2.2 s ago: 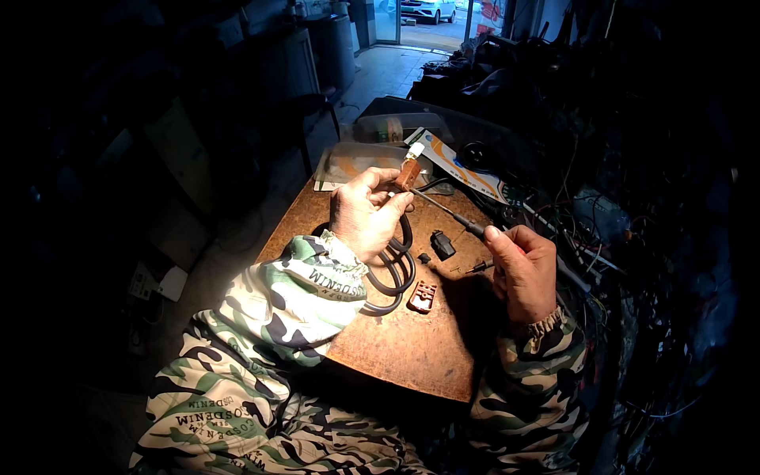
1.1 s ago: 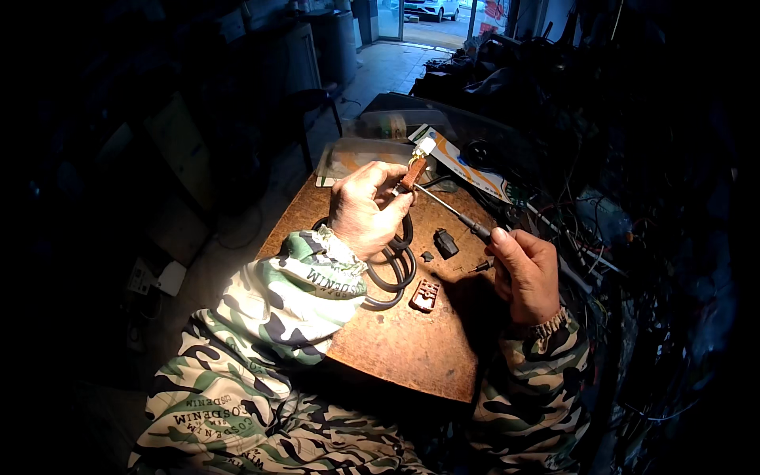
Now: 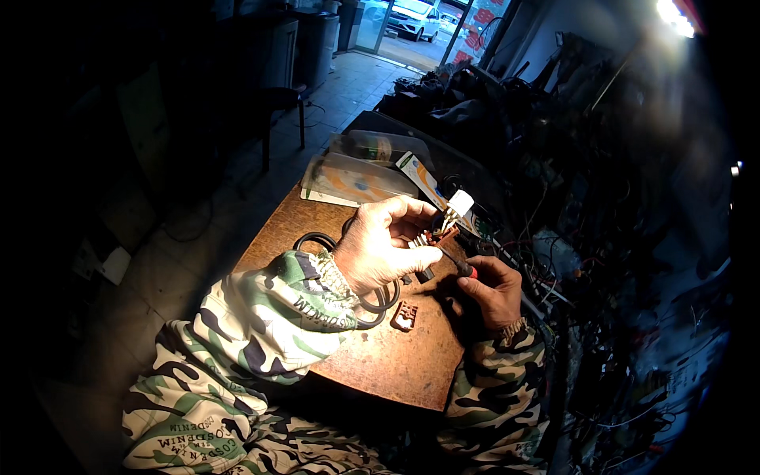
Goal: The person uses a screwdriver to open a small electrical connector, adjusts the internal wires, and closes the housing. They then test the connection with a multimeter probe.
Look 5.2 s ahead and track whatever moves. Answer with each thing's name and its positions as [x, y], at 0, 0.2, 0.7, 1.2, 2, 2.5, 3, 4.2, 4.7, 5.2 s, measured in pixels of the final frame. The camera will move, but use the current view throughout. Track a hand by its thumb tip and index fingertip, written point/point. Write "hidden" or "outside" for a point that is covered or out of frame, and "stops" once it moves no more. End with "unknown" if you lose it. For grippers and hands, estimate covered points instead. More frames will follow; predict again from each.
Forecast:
orange connector with white plug on a black cable: [444, 230] [438, 225] [431, 224] [427, 224] [411, 202] [414, 208] [415, 203] [432, 258] [436, 269] [435, 269]
screwdriver with red and black handle: [462, 267] [465, 266] [465, 275] [465, 280] [462, 263] [463, 266] [469, 267] [452, 294] stops
left hand: [437, 258]/[438, 218] [433, 251]/[433, 213] [422, 249]/[429, 217] [418, 249]/[428, 217] [399, 211]/[413, 202] [405, 224]/[415, 206] [403, 214]/[412, 202] [424, 279]/[424, 246] [432, 292]/[430, 257] [430, 293]/[432, 260]
right hand: [460, 280]/[465, 264] [463, 280]/[469, 263] [479, 285]/[469, 278] [486, 277]/[474, 293] [471, 279]/[478, 265] [471, 280]/[480, 266] [484, 279]/[481, 270] [529, 235]/[517, 227] [460, 257]/[458, 245] [462, 259]/[455, 246]

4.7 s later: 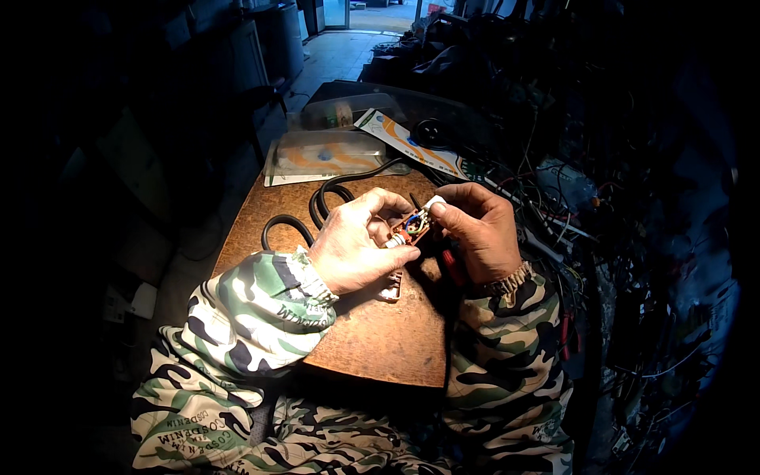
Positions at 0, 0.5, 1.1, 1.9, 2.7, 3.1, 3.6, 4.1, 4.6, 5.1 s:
left hand: [413, 253]/[407, 214] [412, 255]/[411, 217] [408, 252]/[410, 217] [406, 248]/[411, 215] [414, 258]/[409, 224] [412, 247]/[407, 220] [410, 236]/[408, 215] [409, 232]/[399, 215] [397, 210]/[400, 214] [404, 225]/[398, 216]
right hand: [435, 206]/[435, 193] [438, 208]/[432, 196] [429, 221]/[428, 203] [429, 229]/[428, 207] [428, 223]/[428, 204] [425, 221]/[423, 206] [425, 214]/[422, 206] [424, 211]/[422, 204] [421, 210]/[422, 204] [416, 213]/[416, 203]

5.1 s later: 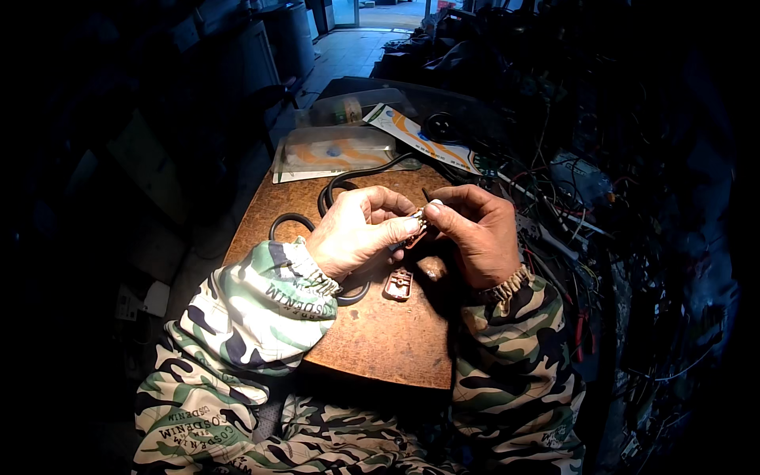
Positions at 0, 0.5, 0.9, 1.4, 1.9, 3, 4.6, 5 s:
orange connector with white plug on a black cable: [416, 226] [423, 225] [417, 229] [415, 228] [407, 232] [412, 228] [399, 214] [407, 215]
left hand: [417, 221]/[412, 213] [427, 237]/[420, 211] [423, 242]/[423, 212] [423, 245]/[424, 212] [417, 241]/[412, 213] [421, 240]/[421, 216] [398, 187]/[403, 188] [403, 194]/[405, 193]
right hand: [430, 209]/[430, 200] [439, 213]/[440, 203] [437, 214]/[438, 204] [435, 216]/[437, 202] [424, 222]/[429, 204] [424, 222]/[430, 205] [419, 222]/[415, 198] [421, 227]/[414, 219]

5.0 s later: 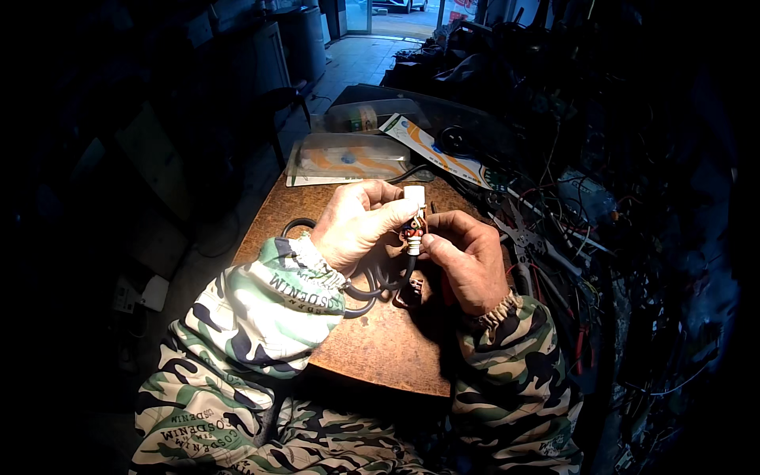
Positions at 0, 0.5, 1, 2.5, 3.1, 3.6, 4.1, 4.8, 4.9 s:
left hand: [410, 204]/[410, 202] [414, 208]/[412, 204] [414, 219]/[414, 208] [409, 205]/[418, 198] [394, 201]/[408, 195] [394, 201]/[409, 197] [406, 217]/[411, 199] [409, 221]/[415, 218] [410, 221]/[414, 218]
right hand: [427, 237]/[419, 228] [433, 225]/[422, 222] [433, 227]/[424, 224] [430, 232]/[437, 232] [422, 233]/[427, 218] [418, 234]/[421, 222] [425, 232]/[423, 223] stops

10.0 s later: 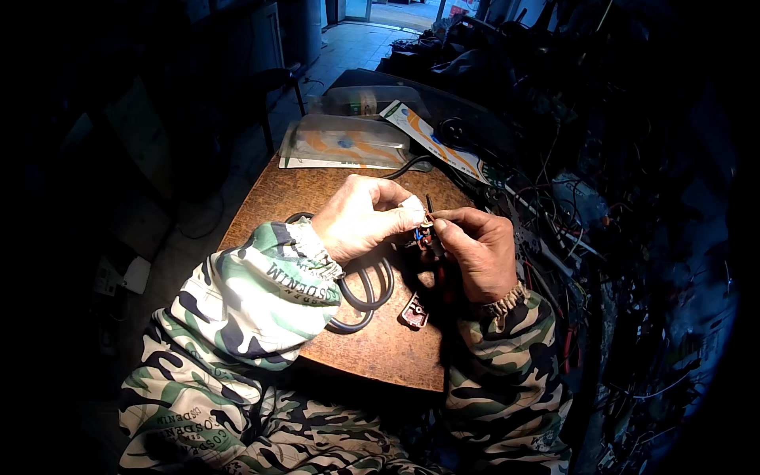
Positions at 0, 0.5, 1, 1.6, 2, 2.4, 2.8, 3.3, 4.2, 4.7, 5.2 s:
orange connector with white plug on a black cable: [423, 233] [422, 230] [421, 233] [425, 237] [421, 230] [428, 230] [430, 231] [439, 243] [425, 245] [430, 245] [431, 250]
left hand: [426, 214]/[422, 214] [419, 211]/[415, 211] [422, 216]/[417, 216] [422, 220]/[418, 219] [420, 215]/[417, 215] [425, 216]/[421, 217] [425, 220]/[420, 214] [435, 235]/[428, 230] [428, 227]/[420, 224] [431, 226]/[426, 224] [433, 233]/[426, 229]
right hand: [439, 226]/[430, 222] [440, 223]/[427, 224] [435, 228]/[426, 224] [433, 232]/[426, 230] [424, 238]/[422, 222] [426, 239]/[427, 224] [426, 240]/[427, 227] [430, 254]/[435, 241] [441, 238]/[434, 241] [447, 236]/[434, 234] [447, 242]/[438, 241]

